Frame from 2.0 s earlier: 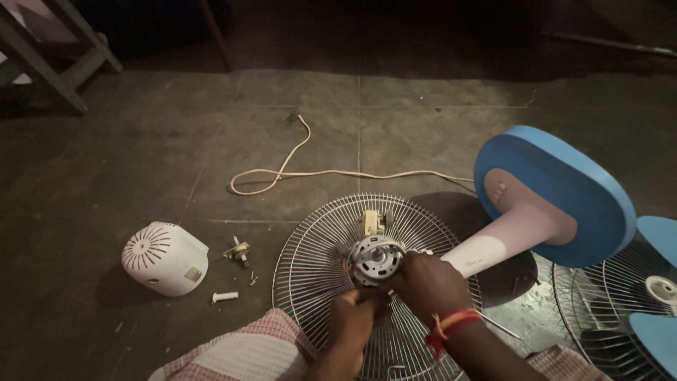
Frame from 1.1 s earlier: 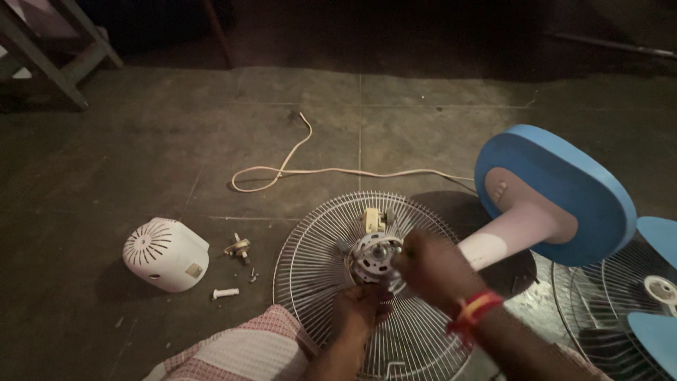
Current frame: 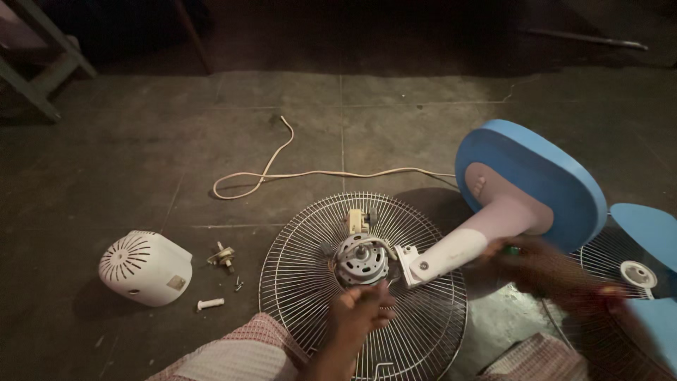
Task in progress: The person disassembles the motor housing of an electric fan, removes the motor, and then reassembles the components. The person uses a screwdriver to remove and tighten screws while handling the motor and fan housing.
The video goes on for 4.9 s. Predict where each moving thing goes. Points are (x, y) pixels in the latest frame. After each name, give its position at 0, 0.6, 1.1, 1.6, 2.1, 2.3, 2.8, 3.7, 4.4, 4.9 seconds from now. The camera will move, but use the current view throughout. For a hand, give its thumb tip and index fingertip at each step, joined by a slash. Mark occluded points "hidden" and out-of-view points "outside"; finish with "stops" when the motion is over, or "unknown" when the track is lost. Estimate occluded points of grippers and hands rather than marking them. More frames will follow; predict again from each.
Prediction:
green-handled screwdriver: (524, 265) (531, 271) (481, 278) (440, 297) (439, 293) (434, 266) (413, 257) (417, 266) (449, 278) (443, 262)
left hand: (381, 286)/(384, 298) (334, 264)/(341, 279) (365, 268)/(331, 250) (375, 277)/(351, 241) (377, 280)/(346, 241) (371, 272)/(355, 245) (350, 243)/(349, 241) (355, 262)/(354, 257) (358, 286)/(332, 242) (341, 292)/(332, 254)
right hand: (490, 262)/(486, 264) (497, 280)/(496, 290) (455, 279)/(459, 292) (426, 310)/(429, 311) (423, 306)/(426, 309) (402, 273)/(401, 264) (388, 253)/(393, 252) (394, 271)/(392, 263) (351, 294)/(375, 231) (350, 288)/(358, 231)

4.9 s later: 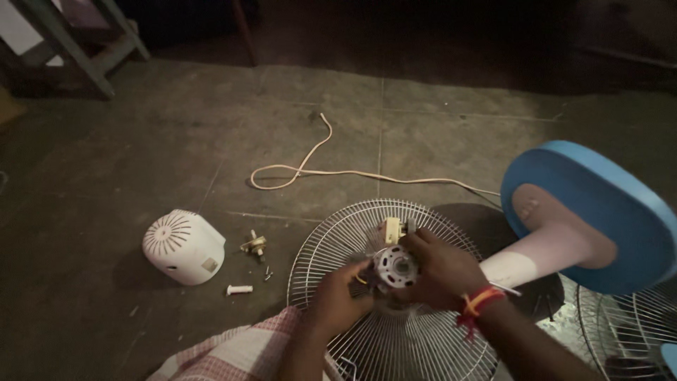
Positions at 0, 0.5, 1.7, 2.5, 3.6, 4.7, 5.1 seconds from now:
silver motor end cover: (398, 268) (396, 270) (418, 226) (437, 305) (481, 310) (584, 325) (584, 325)
green-handled screwdriver: (491, 285) (484, 260) (457, 222) (446, 351) (523, 293) (620, 304) (507, 296)
left hand: (373, 300)/(366, 261) (397, 300)/(377, 260) (408, 318)/(353, 250) (383, 294)/(396, 298) (393, 305)/(394, 303) (373, 294)/(372, 285) (396, 264)/(404, 256)
right hand: (387, 299)/(398, 240) (397, 301)/(396, 246) (421, 231)/(422, 237) (464, 282)/(426, 293) (486, 287)/(482, 294) (555, 270)/(556, 278) (475, 295)/(479, 301)

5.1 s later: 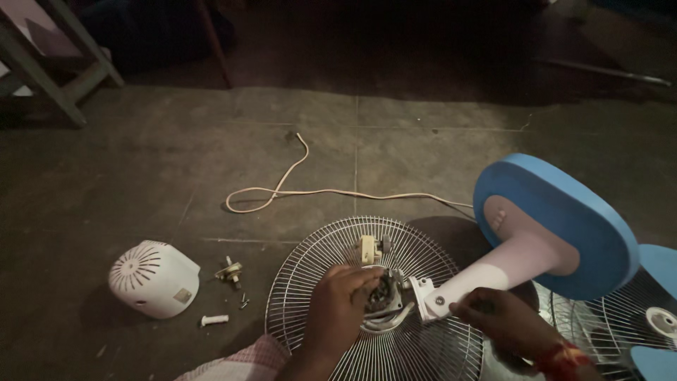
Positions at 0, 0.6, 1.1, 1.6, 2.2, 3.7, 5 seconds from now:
green-handled screwdriver: (487, 306) (490, 305) (491, 305) hidden hidden hidden (527, 332)
left hand: (373, 281)/(381, 272) (384, 280)/(377, 277) (385, 276)/(379, 276) (389, 276)/(386, 278) (386, 280)/(379, 274) (391, 274)/(382, 273) (383, 276)/(376, 268)
right hand: (455, 306)/(460, 312) (456, 298)/(471, 316) (453, 302)/(467, 314) (448, 307)/(458, 282) (448, 308)/(453, 283) (445, 309)/(455, 284) (423, 307)/(444, 282)

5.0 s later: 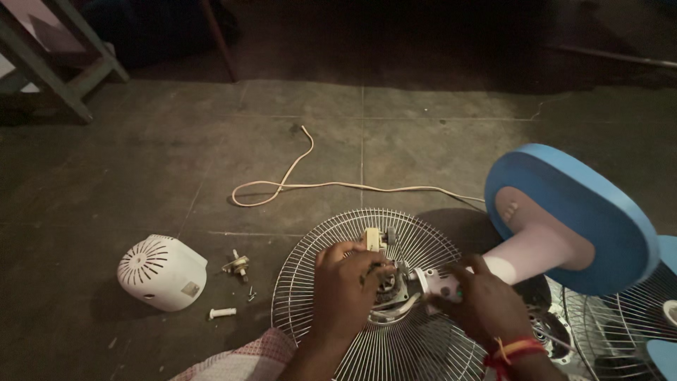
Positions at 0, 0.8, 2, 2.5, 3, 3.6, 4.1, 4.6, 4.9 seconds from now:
green-handled screwdriver: (534, 326) (534, 330) (408, 264) (409, 273) stops
small gray capacitor: hidden hidden (356, 258) (339, 275) (344, 271) (326, 252) (332, 248) (340, 258) (346, 268)
left hand: (387, 270)/(380, 262) (390, 267)/(385, 259) (365, 257)/(369, 252) (354, 288)/(337, 282) (346, 294)/(340, 278) (340, 257)/(345, 255) (317, 241)/(343, 245) (306, 244)/(323, 251) (269, 244)/(314, 238)
right hand: (428, 301)/(449, 275) (440, 282)/(442, 277) (386, 275)/(383, 258) (381, 276)/(378, 267) (385, 282)/(383, 273) (387, 277)/(380, 263) stops

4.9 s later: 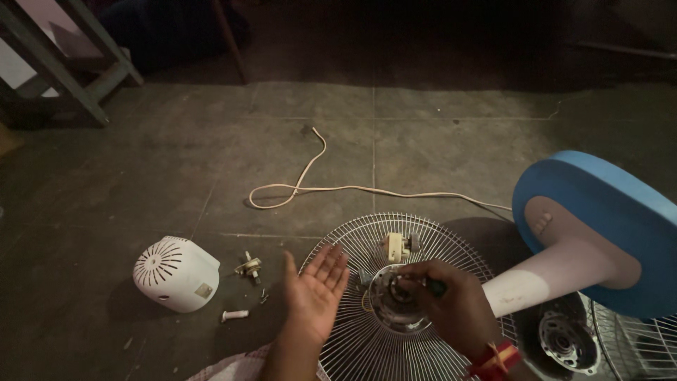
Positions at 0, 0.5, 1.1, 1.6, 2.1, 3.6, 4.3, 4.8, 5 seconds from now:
green-handled screwdriver: (437, 288) (440, 289) (432, 295) (438, 294) (443, 286) (451, 281) (524, 276) hidden hidden
left hand: (285, 253)/(330, 247) (353, 251)/(361, 246) (389, 279)/(396, 264) (381, 288)/(402, 269) (393, 286)/(400, 269) (412, 284)/(407, 274) stops
right hand: (406, 288)/(402, 272) (405, 289)/(404, 274) (410, 294)/(405, 273) (414, 290)/(405, 273) (415, 285)/(411, 272) (422, 285)/(428, 278) (484, 280)/(486, 288) (604, 354)/(583, 353) (592, 356)/(580, 352)

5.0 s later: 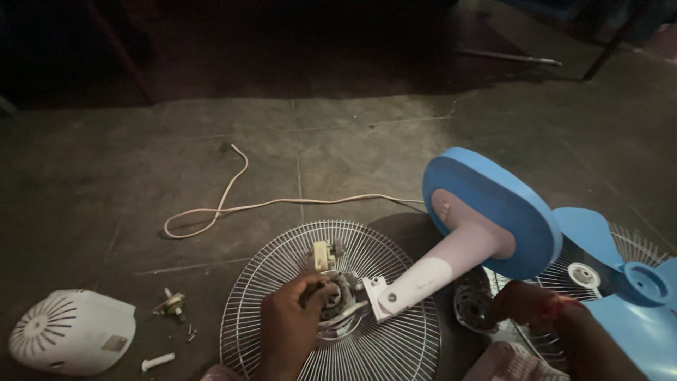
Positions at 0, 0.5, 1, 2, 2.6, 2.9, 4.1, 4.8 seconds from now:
green-handled screwdriver: hidden hidden hidden (346, 343) (368, 318) (386, 277) (357, 297) (356, 298)
left hand: (331, 291)/(326, 276) (329, 290)/(324, 276) (330, 289)/(326, 276) (336, 290)/(333, 282) (329, 290)/(330, 278) (326, 292)/(334, 280) (295, 266)/(301, 268) (309, 288)/(310, 277)
right hand: (495, 319)/(487, 317) (508, 324)/(502, 321) (506, 328)/(501, 323) (348, 377)/(346, 360) (341, 330)/(346, 325) (356, 279)/(355, 271) (331, 300)/(326, 283) (334, 298)/(325, 285)

